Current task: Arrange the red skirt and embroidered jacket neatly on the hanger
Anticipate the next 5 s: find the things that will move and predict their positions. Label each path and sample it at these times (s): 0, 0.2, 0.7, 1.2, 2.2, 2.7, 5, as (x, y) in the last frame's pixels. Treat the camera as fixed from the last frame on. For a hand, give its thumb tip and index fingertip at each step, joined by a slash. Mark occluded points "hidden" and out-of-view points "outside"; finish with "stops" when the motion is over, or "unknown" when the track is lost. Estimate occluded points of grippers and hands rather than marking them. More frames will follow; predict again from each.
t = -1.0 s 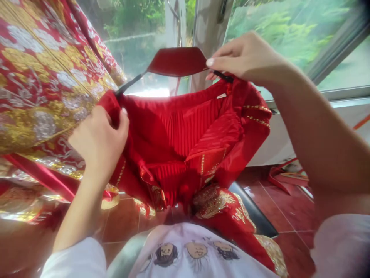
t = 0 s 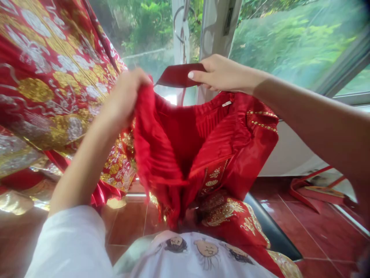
red pleated skirt with gold trim: (193, 156) (192, 157) (191, 149) (201, 143) (192, 148) (192, 144) (191, 147)
right hand: (189, 77)/(200, 84) (190, 76)/(201, 82) (242, 95)/(249, 97) (259, 60)/(261, 74) (251, 87)/(250, 96) (230, 113)/(228, 117) (238, 91)/(230, 77)

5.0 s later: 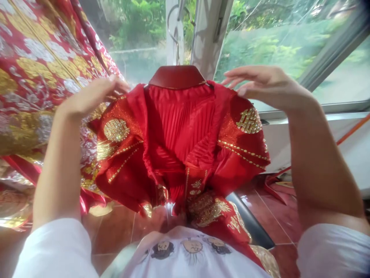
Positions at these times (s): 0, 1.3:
right hand: (229, 97)/(221, 83) (220, 85)/(222, 88)

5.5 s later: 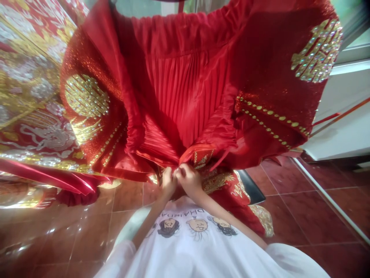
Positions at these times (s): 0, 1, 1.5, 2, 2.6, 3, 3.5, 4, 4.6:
red pleated skirt with gold trim: (191, 104) (190, 110) (187, 115) (184, 113) (185, 117) (177, 122) (179, 115) (182, 121) (186, 124)
right hand: (178, 169)/(178, 172) (175, 156)/(176, 165) (175, 146)/(176, 158) outside outside (286, 9)/outside outside outside/(290, 33) outside

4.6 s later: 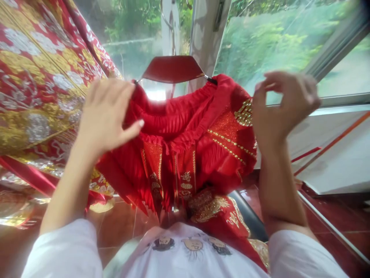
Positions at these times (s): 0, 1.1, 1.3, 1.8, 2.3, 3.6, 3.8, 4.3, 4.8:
red pleated skirt with gold trim: (179, 147) (177, 137) (178, 141) (178, 139) (178, 139) (178, 140) (178, 141) (180, 142) (177, 146)
left hand: (148, 126)/(140, 91) (165, 146)/(163, 156) (173, 168)/(172, 179) (165, 173)/(167, 166) (166, 159)/(159, 157) (144, 165)/(148, 176) (130, 176)/(143, 181) (96, 182)/(102, 176) (174, 169)/(173, 173)
right hand: (249, 89)/(246, 83) (177, 164)/(176, 168) (177, 162)/(176, 164) (172, 165)/(174, 169) (169, 170)/(172, 175) (170, 170)/(171, 174) (172, 170)/(174, 175) (175, 170)/(180, 178) (175, 172)/(174, 172)

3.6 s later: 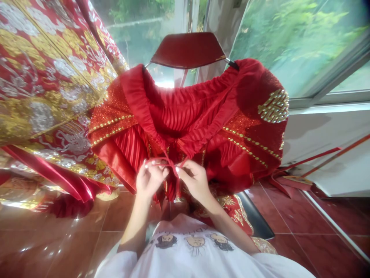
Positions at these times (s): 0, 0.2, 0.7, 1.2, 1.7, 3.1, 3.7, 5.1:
red pleated skirt with gold trim: (185, 135) (185, 136) (187, 137) (185, 142) (185, 147) (184, 140) (184, 149) (185, 146)
left hand: (149, 160)/(153, 171) (134, 170)/(148, 176) (101, 175)/(106, 169) (182, 167)/(180, 170) (120, 120)/(120, 129) (182, 133)/(184, 140) (155, 123)/(147, 124) (180, 128)/(182, 131)
right hand: (177, 167)/(177, 171) (179, 167)/(180, 172) (182, 167)/(187, 175) (182, 169)/(181, 169) (237, 129)/(230, 130) (199, 131)/(194, 131) (226, 108)/(227, 98) (188, 122)/(186, 94)

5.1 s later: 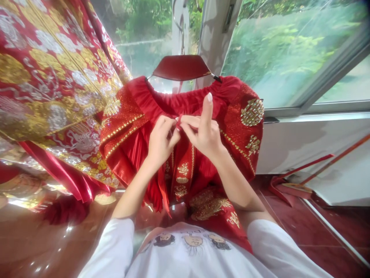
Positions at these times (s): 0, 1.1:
left hand: (177, 128)/(178, 131) (169, 123)/(160, 122)
right hand: (183, 123)/(180, 100) (197, 119)/(194, 97)

